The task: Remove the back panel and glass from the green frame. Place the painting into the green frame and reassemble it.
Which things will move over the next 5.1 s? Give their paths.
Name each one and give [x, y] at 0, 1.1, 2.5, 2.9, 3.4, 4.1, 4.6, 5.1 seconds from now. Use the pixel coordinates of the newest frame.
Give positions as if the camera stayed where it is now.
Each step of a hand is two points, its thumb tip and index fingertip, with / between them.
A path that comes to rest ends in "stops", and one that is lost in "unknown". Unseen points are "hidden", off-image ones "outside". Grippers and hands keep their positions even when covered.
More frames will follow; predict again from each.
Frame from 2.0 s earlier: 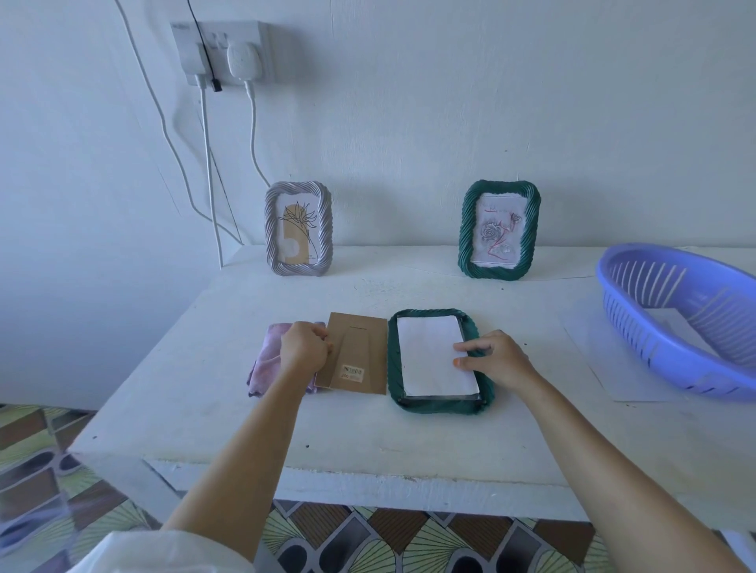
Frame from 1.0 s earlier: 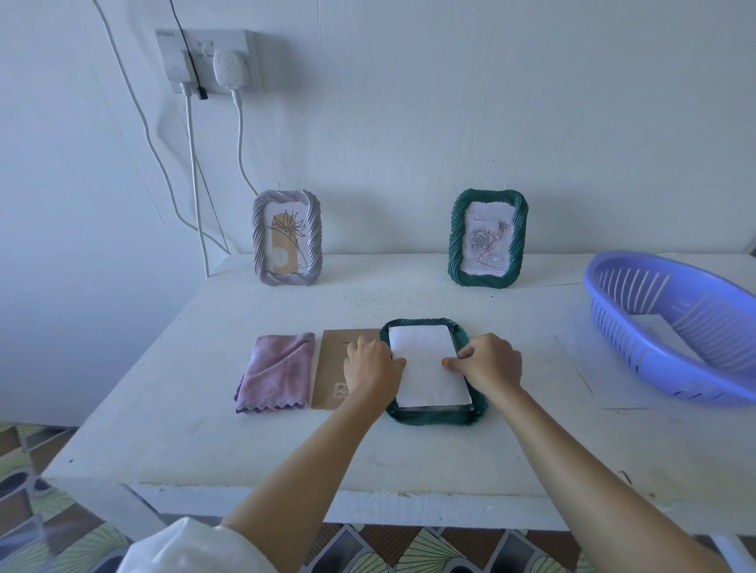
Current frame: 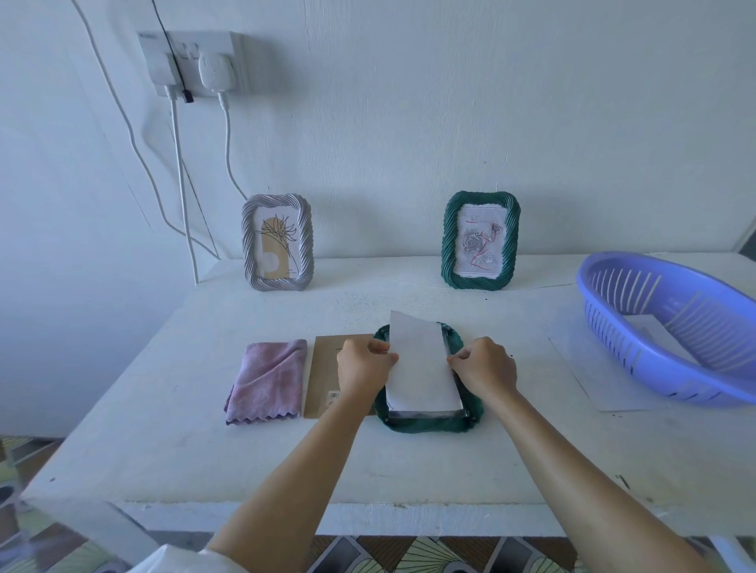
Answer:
blank white paper sheet: [422, 364] [576, 353] [601, 375] stops
cat drawing on paper: [659, 337] hidden [652, 344] [653, 345] [695, 303] [429, 355] [424, 374] [423, 376]
left hand: [392, 353]/[387, 347] [552, 357]/[557, 352] [627, 313]/[601, 296] [623, 313]/[599, 293] [639, 268]/[625, 276] [401, 341]/[406, 342] [397, 359]/[398, 359] [386, 360]/[383, 363]
right hand: [456, 356]/[459, 370] [628, 336]/[607, 301] [675, 368]/[695, 353] [700, 370]/[704, 357] [680, 291]/[722, 290] [459, 355]/[463, 344] [454, 368]/[455, 361] [456, 367]/[461, 370]

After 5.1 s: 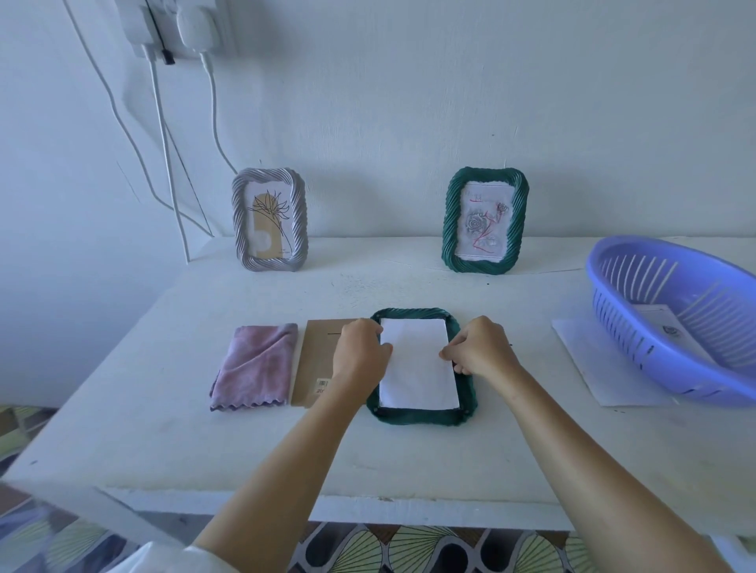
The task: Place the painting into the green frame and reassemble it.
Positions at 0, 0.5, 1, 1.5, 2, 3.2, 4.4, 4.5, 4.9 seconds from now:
brown cardboard back panel: [321, 362] [321, 362] [321, 362] [338, 362] [338, 362] [332, 340] [420, 358] stops
cat drawing on paper: [417, 364] [420, 373] [422, 373] [418, 396] stops
left hand: [379, 347]/[375, 350] [390, 351]/[380, 333] [391, 349]/[380, 331] [341, 332]/[348, 323] [354, 360]/[323, 335] [352, 334]/[322, 305] [417, 343]/[399, 338] [417, 344]/[400, 340] [419, 344]/[407, 346]
right hand: [451, 356]/[457, 359] [448, 355]/[446, 341] [443, 357]/[442, 345] [443, 357]/[443, 345] [444, 358]/[444, 345] [444, 353]/[445, 343] [449, 344]/[448, 347] stops

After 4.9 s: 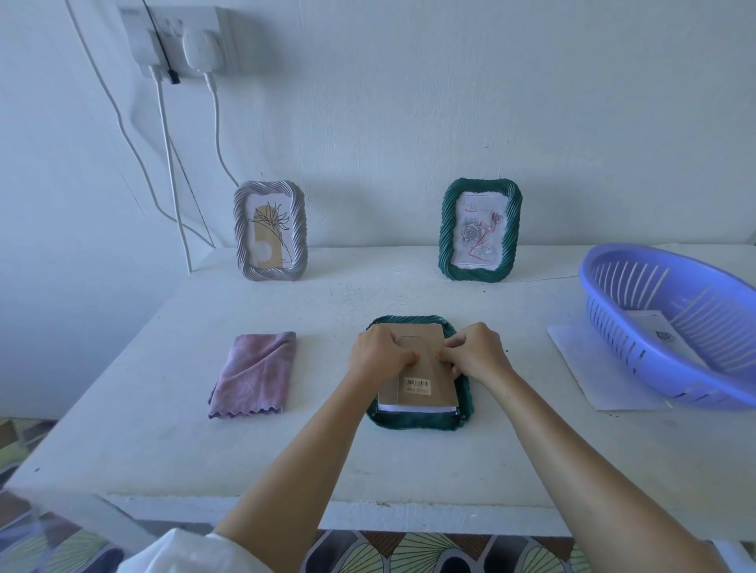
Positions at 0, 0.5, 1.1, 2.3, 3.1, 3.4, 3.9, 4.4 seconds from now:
left hand: [416, 351]/[404, 353] [414, 351]/[398, 353] [415, 353]/[397, 357] [389, 358]/[385, 342] [385, 417]/[377, 400] [381, 413]/[379, 399] [383, 408]/[382, 403] [384, 405]/[377, 400]
right hand: [447, 355]/[445, 357] [441, 356]/[444, 349] [439, 353]/[444, 347] [438, 359]/[447, 349] [450, 418]/[446, 392] [450, 415]/[447, 393] [451, 411]/[455, 401] [452, 403]/[454, 404]

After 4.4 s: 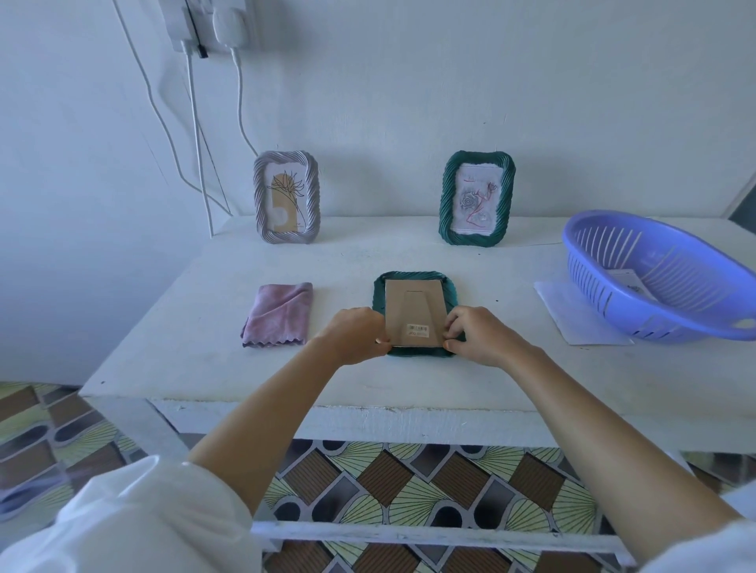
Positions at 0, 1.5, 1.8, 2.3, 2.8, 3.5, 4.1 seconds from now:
left hand: [391, 337]/[384, 336] [374, 281]/[378, 288] [385, 271]/[386, 270] [389, 277]/[388, 276] [389, 278]/[391, 280] [386, 280]/[390, 279] [376, 308]/[375, 300]
right hand: [448, 338]/[450, 340] [445, 282]/[442, 276] [437, 280]/[436, 277] [436, 282]/[437, 279] [436, 282]/[438, 284] [437, 285]/[436, 282] [453, 311]/[448, 299]

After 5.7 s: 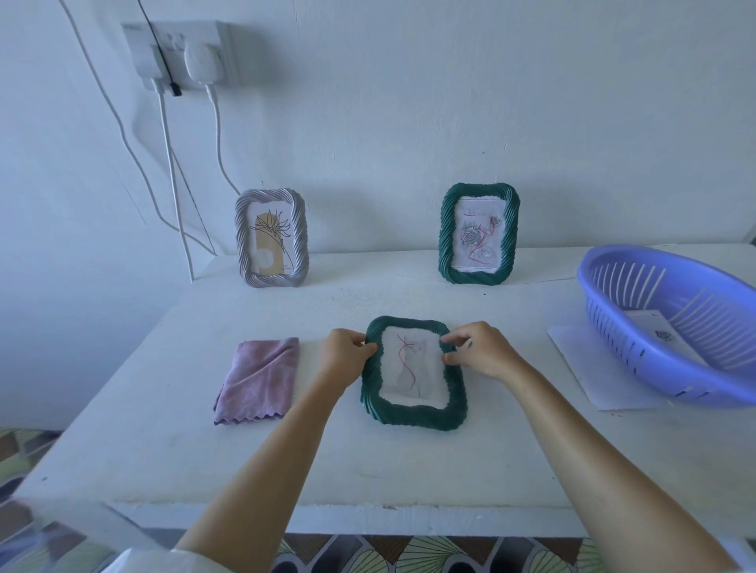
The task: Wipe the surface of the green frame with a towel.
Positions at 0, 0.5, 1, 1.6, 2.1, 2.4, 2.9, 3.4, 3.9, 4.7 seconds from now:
folded pink towel: [257, 380] [257, 380] [257, 380] [260, 370] [441, 330] [445, 315] [415, 376] [417, 379] [423, 386] [420, 358]
left hand: [374, 346]/[377, 355] [369, 352]/[371, 358] [329, 334]/[319, 316] [279, 351]/[270, 344] [417, 295]/[439, 297] [376, 350]/[378, 327] [367, 351]/[376, 327] stops
right hand: [442, 358]/[440, 340] [445, 345]/[447, 329] [446, 354]/[450, 325] [446, 354]/[451, 326] [429, 301]/[416, 313] [432, 296]/[435, 297] [403, 395]/[390, 378] [409, 396]/[392, 377] [418, 407]/[399, 386] [402, 360]/[385, 341]

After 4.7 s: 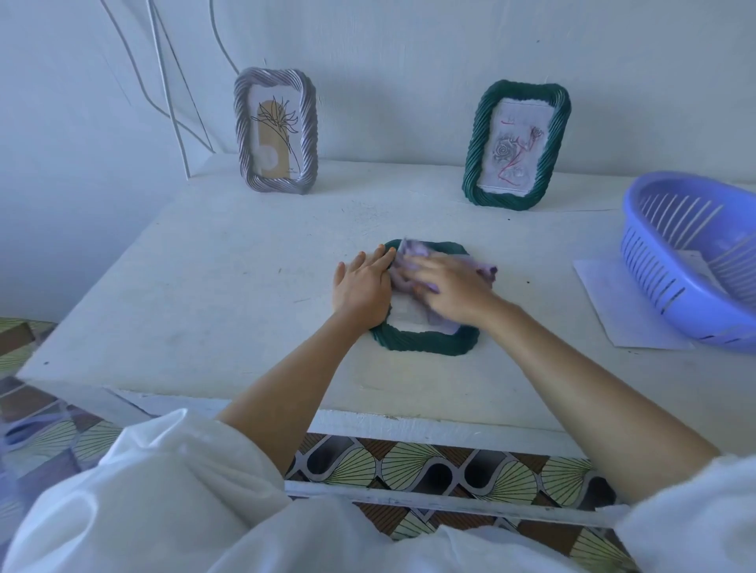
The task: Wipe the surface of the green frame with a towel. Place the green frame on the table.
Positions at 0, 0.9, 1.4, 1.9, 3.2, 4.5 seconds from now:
green rope-pattern picture frame: [425, 297] [430, 296] [430, 296] [424, 296] [430, 255] [392, 114]
cat drawing on paper: [419, 305] [419, 305] [419, 305] [419, 305] [438, 241] [380, 73]
folded pink towel: [435, 279] [477, 262] [398, 232] [262, 269] [250, 277] [250, 277]
left hand: [380, 267]/[390, 244] [401, 244]/[398, 222] [409, 232]/[389, 190] [281, 269]/[267, 238] [389, 252]/[376, 231] [362, 132]/[358, 94]
right hand: [414, 281]/[397, 260] [478, 238]/[460, 230] [458, 263]/[453, 244] [461, 279]/[457, 253] [462, 268]/[470, 242] [422, 145]/[418, 114]

